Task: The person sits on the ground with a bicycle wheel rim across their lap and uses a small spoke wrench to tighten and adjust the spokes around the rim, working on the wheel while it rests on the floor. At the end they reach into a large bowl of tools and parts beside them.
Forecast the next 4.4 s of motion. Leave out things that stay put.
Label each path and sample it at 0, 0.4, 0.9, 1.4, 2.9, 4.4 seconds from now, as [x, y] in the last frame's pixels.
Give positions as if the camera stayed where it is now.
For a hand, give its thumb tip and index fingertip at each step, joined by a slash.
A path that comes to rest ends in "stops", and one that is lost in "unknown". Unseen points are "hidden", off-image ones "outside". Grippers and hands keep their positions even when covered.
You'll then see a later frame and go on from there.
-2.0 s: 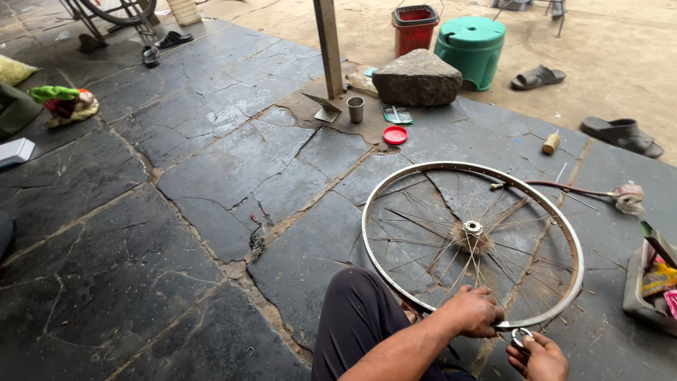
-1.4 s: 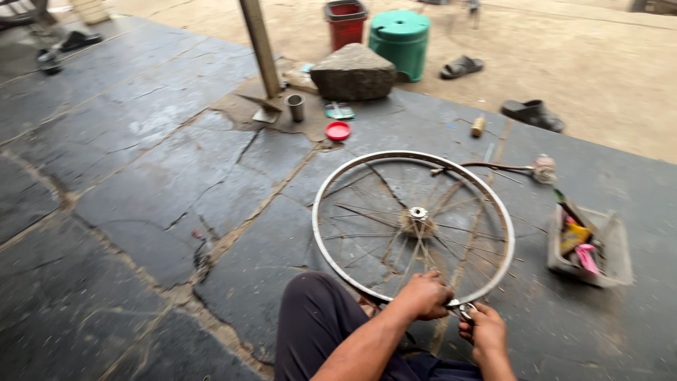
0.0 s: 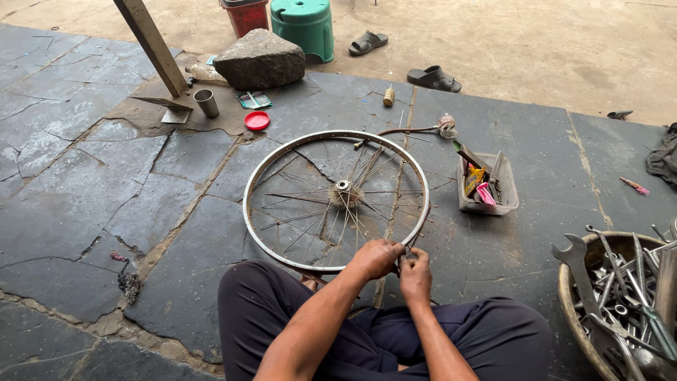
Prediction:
small round spoke wrench: [405, 257] [397, 265] [393, 265] stops
left hand: [398, 268]/[400, 253] [393, 260]/[398, 253] [388, 259]/[393, 253] [389, 259]/[393, 252] [381, 253]/[391, 241] [364, 228]/[363, 218]
right hand: [403, 254]/[414, 247] [408, 246]/[393, 277] [401, 247]/[382, 274] [396, 249]/[394, 264] [403, 246]/[383, 268] [401, 250]/[388, 268]

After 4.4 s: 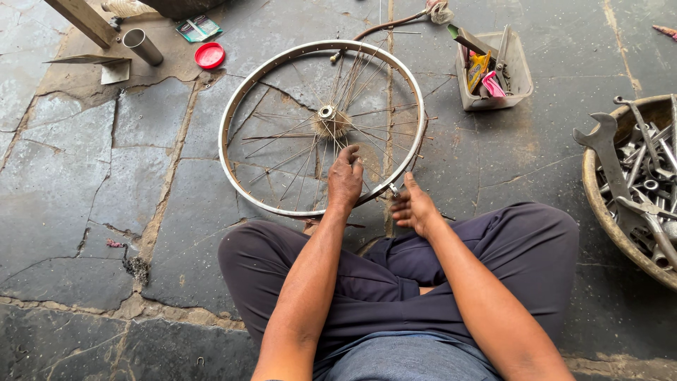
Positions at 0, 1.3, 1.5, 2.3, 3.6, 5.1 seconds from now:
right hand: [404, 174]/[393, 195] [393, 183]/[388, 193] [394, 187]/[396, 184] [401, 182]/[395, 189] [391, 184]/[398, 192] [387, 183]/[396, 189]

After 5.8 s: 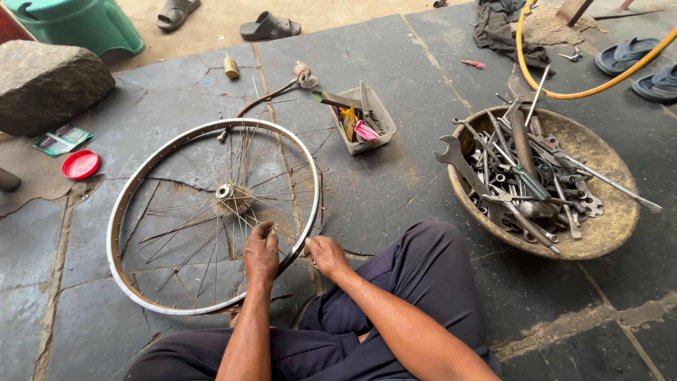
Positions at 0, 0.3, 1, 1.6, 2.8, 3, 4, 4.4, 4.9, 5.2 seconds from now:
small round spoke wrench: hidden hidden [319, 263] hidden [338, 241] [324, 245] [311, 270] stops
left hand: [272, 230]/[270, 223] [272, 229]/[267, 221] [272, 232]/[268, 223] [270, 234]/[266, 225] [270, 237]/[264, 228] [270, 237]/[265, 228] [275, 240]/[266, 237] [275, 240]/[266, 238] [324, 233]/[353, 210] [379, 260]/[368, 203]
right hand: [303, 239]/[308, 248] [304, 245]/[309, 245] [307, 240]/[312, 247] [306, 244]/[315, 244] [330, 226]/[327, 227] [320, 238]/[318, 232] [308, 261]/[304, 258] [307, 264]/[300, 260] [305, 266]/[303, 266] [293, 259]/[290, 251]

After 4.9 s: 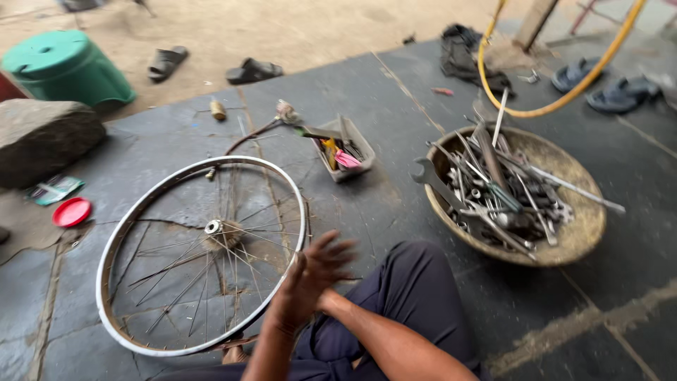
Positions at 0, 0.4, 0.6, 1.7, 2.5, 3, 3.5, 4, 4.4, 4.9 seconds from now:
left hand: [305, 257]/[333, 233] [358, 278]/[346, 226] [252, 268]/[253, 236] [288, 279]/[318, 240] [277, 283]/[261, 252] [280, 303]/[272, 281] [277, 298]/[276, 284] [284, 300]/[276, 280] [280, 294]/[275, 284] [273, 293]/[265, 269]
right hand: [295, 294]/[293, 294] [282, 288]/[279, 280] [294, 294]/[288, 292] [281, 290]/[279, 282] [294, 293]/[290, 291] [293, 292]/[290, 288] [290, 294]/[287, 292] [294, 294]/[291, 293] [291, 296]/[288, 295] [297, 285]/[292, 284]

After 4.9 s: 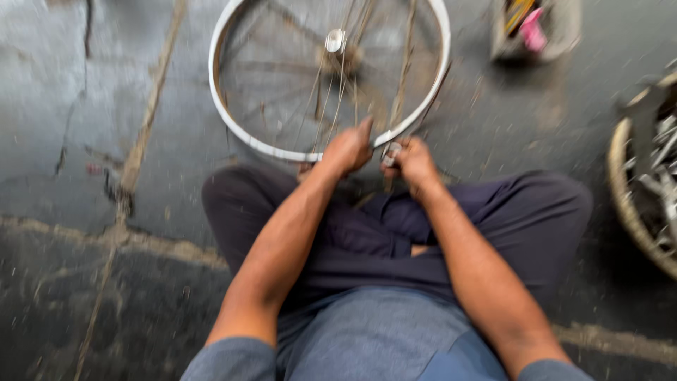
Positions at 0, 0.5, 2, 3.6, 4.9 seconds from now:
bicycle wheel with spokes: [331, 61] [332, 57] [332, 55] [330, 54] [327, 36]
left hand: [368, 145]/[371, 117] [372, 148]/[377, 128] [370, 150]/[380, 127] [369, 149]/[378, 129] [383, 141]/[384, 129]
right hand: [393, 150]/[388, 147] [395, 157]/[393, 150] [392, 152]/[393, 142] [399, 146]/[393, 144] [390, 132]/[384, 131]

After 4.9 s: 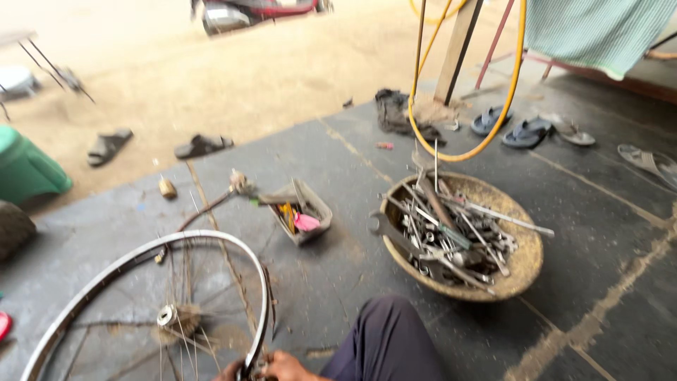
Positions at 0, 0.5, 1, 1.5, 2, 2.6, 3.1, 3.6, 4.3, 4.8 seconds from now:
bicycle wheel with spokes: [153, 323] [155, 326] [156, 329] [154, 339] [154, 351] [153, 354] [156, 358] [159, 354] [163, 348] [162, 349]
small round spoke wrench: [260, 368] [260, 373] [260, 379] outside outside [262, 379] [262, 379] outside [265, 373] [269, 375]

